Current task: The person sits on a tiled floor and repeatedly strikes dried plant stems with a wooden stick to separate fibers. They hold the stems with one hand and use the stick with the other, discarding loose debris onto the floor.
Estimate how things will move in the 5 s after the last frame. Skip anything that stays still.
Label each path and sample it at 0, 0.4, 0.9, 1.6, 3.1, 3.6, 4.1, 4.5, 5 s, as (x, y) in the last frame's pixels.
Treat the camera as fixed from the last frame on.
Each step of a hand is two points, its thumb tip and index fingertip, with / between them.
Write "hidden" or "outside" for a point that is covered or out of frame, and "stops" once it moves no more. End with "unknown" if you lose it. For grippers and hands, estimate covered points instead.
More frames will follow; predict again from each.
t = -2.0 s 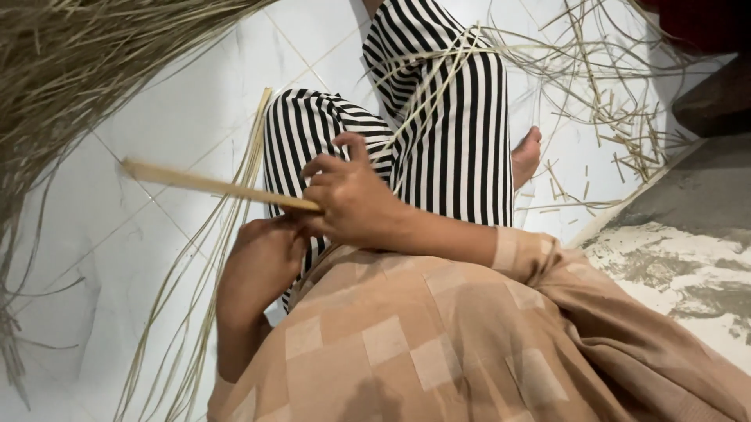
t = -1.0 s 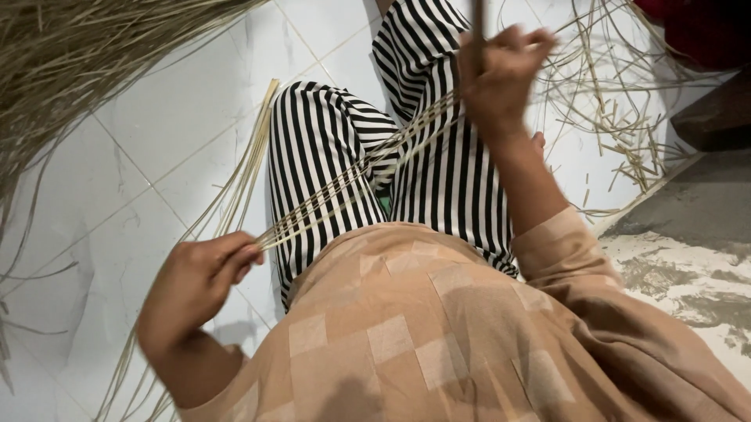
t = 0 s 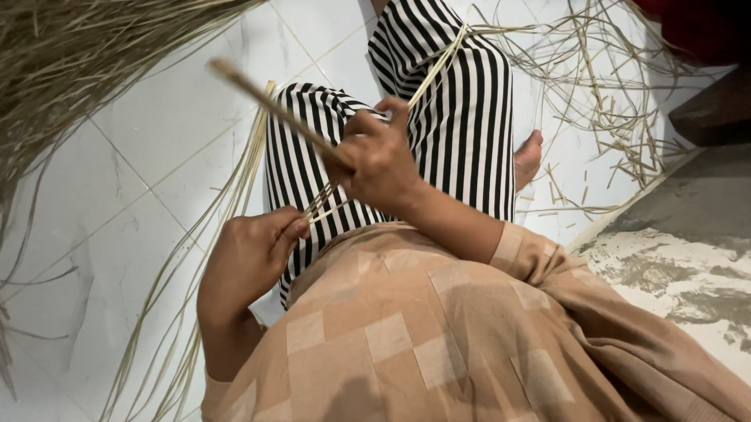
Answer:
flat wooden stick: (282, 114) (457, 24) (210, 163) (406, 43) (548, 21) (223, 201) (294, 130) (540, 21) (221, 197)
small bunch of dried stems: (417, 96) (357, 152) (406, 89) (345, 166) (356, 163) (408, 94) (417, 90) (368, 164) (426, 124)
left hand: (304, 222)/(300, 241) (252, 247)/(258, 265) (287, 219)/(285, 237) (259, 249)/(265, 266) (186, 280)/(196, 291) (301, 234)/(302, 239) (306, 248)/(318, 247) (208, 284)/(225, 297) (300, 240)/(295, 250)
right hand: (313, 152)/(342, 165) (436, 29)/(442, 47) (280, 205)/(301, 203) (396, 66)/(404, 91) (532, 9)/(547, 7) (293, 224)/(313, 218) (336, 135)/(345, 146) (526, 1)/(536, 0) (293, 222)/(310, 219)

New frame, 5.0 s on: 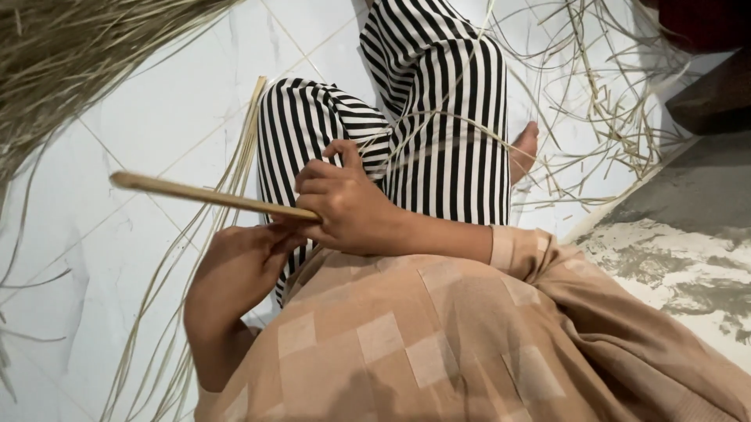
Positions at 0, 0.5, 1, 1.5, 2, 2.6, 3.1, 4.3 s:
flat wooden stick: (216, 198) (316, 67) (272, 131) (228, 194) (406, 38) (328, 84) (262, 124) (202, 197)
small bunch of dried stems: (422, 120) (338, 178) (371, 163) (414, 120) (359, 165) (356, 195) (411, 121) (396, 107)
left hand: (297, 240)/(293, 250) (281, 250)/(281, 263) (223, 289)/(231, 304) (277, 260)/(284, 265) (257, 264)/(257, 284) (268, 268)/(269, 277) (276, 252)/(280, 261) (283, 242)/(295, 241)
right hand: (290, 222)/(307, 218) (334, 119)/(355, 133) outside/(548, 7) (282, 216)/(282, 207) (394, 67)/(396, 72) (401, 84)/(390, 101) (297, 169)/(322, 175) (278, 218)/(291, 214)

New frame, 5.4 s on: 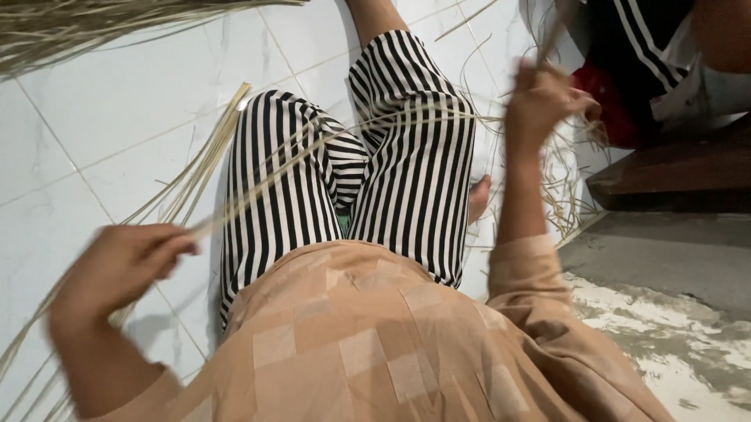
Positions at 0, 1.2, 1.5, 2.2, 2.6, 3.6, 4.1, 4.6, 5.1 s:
flat wooden stick: (555, 29) (559, 47) (547, 41) (330, 87) (503, 45) (568, 26) (244, 109) (256, 89) (463, 43)
small bunch of dried stems: (334, 131) (326, 166) (292, 119) (290, 202) (321, 176) (273, 95) (310, 201) (282, 186) (319, 161)
left hand: (190, 244)/(202, 250) (97, 250)/(113, 265) (84, 272)/(97, 286) (148, 287)/(165, 289) (118, 272)/(136, 285) (55, 270)/(69, 269) (184, 227)/(221, 208) (215, 232)/(214, 225) (133, 252)/(137, 242)
right hand: (518, 66)/(510, 78) (532, 62)/(526, 91) (521, 75)/(516, 86) (327, 145)/(332, 145) (475, 68)/(469, 91) (546, 37)/(539, 61) (280, 154)/(276, 149) (283, 151)/(283, 144) (433, 66)/(432, 92)

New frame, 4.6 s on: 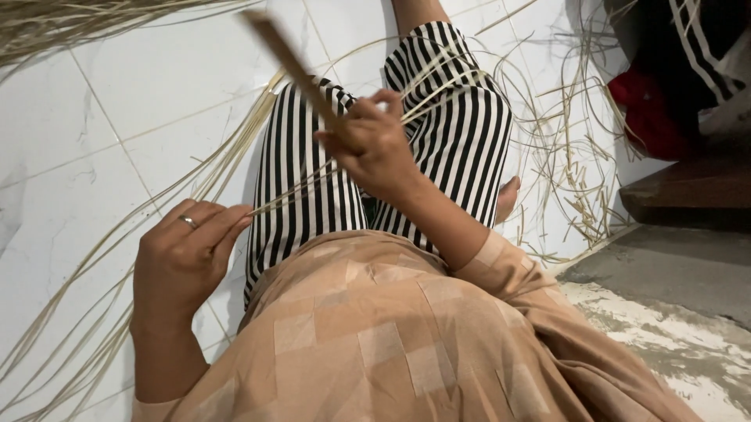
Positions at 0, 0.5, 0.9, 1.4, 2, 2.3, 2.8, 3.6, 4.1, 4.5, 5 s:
flat wooden stick: (299, 76) (514, 40) (566, 48) (285, 140) (304, 119) (303, 116) (287, 140) (487, 69) (563, 77) (633, 99) (418, 104)
small bunch of dried stems: (317, 176) (355, 153) (320, 180) (443, 132) (443, 140) (446, 137) (443, 116) (387, 175) (337, 163) (257, 129) (352, 123)
left hand: (248, 216)/(248, 209) (169, 229)/(174, 220) (89, 229)/(96, 224) (338, 185)/(344, 168) (320, 170)/(326, 162) (336, 177)/(341, 174) (335, 191)/(343, 201) (302, 226)/(295, 238) (15, 292)/outside outside (335, 188)/(341, 185)
right hand: (320, 140)/(320, 134) (479, 63)/(474, 90) (524, 71)/(513, 96) (325, 158)/(341, 165) (334, 149)/(356, 166) (334, 150)/(352, 167) (328, 163)/(352, 170) (461, 82)/(455, 101) (540, 77)/(524, 95) (601, 102)/(583, 122) (358, 169)/(357, 182)

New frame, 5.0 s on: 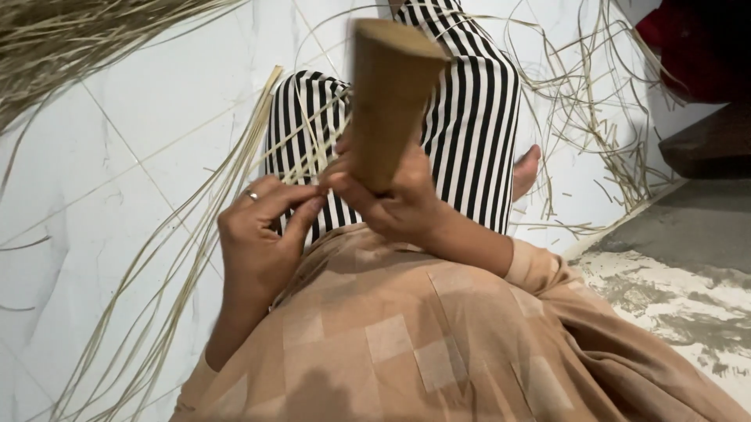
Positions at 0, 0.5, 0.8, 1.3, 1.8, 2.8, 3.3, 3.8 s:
flat wooden stick: (387, 100) (327, 138) (424, 50) (563, 35) (630, 44) (346, 93) (416, 48) (364, 159)
small bunch of dried stems: (323, 129) (329, 117) (356, 171) (307, 181) (236, 148) (251, 146) (196, 138) (287, 149)
left hand: (319, 196)/(323, 193) (332, 202)/(339, 208) (312, 228)/(314, 231) (74, 302)/(73, 298) (0, 297)/outside (95, 154)/(16, 163) outside (328, 173)/(338, 176)
right hand: (332, 177)/(335, 190) (325, 150)/(346, 162) (396, 80)/(400, 94) (525, 52)/(513, 80) (577, 67)/(561, 96) (366, 136)/(362, 135) (423, 103)/(417, 98) (369, 135)/(360, 138)

